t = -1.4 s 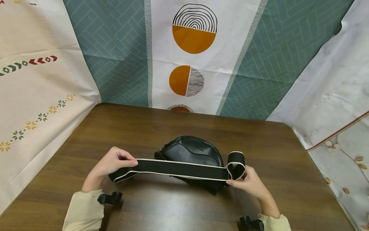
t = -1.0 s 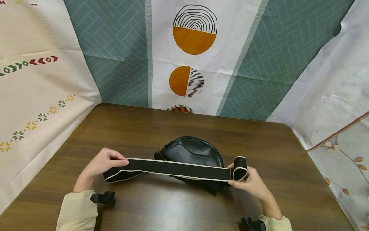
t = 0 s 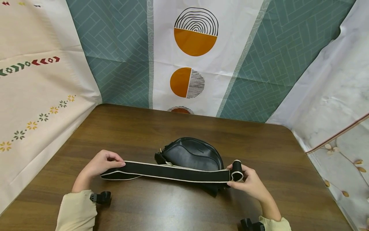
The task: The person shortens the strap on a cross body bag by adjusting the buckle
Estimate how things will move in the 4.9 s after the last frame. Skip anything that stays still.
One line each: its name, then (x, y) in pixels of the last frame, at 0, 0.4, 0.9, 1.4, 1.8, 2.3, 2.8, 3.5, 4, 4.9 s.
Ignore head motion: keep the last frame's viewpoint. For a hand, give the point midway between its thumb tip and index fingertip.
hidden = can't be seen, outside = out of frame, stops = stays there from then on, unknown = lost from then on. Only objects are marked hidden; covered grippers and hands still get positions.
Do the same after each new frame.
left hand: (122, 165) (126, 158) (143, 156) (164, 158) (175, 161) (195, 169) (207, 173) (210, 178) (205, 177) (185, 173)

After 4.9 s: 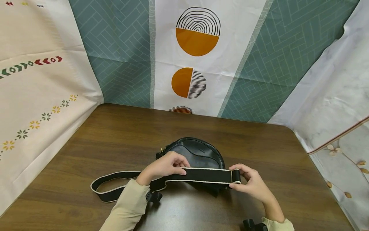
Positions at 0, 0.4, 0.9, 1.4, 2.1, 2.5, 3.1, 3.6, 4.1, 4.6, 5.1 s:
left hand: (186, 173) (180, 172) (179, 178) (174, 173) (174, 167) (176, 170) (174, 170) (171, 171) (167, 173) (162, 172) (158, 170)
right hand: (229, 178) (229, 178) (229, 182) (233, 187) (236, 190) (236, 189) (236, 191) (240, 194) (249, 195) (257, 190) (259, 182)

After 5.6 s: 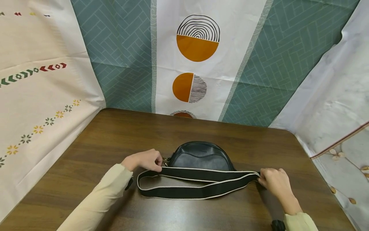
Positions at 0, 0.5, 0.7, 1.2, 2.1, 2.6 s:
left hand: (155, 169) (157, 162) (154, 165) (144, 172) (140, 180) (142, 180)
right hand: (260, 181) (259, 177) (259, 179) (264, 185) (264, 200) (259, 198)

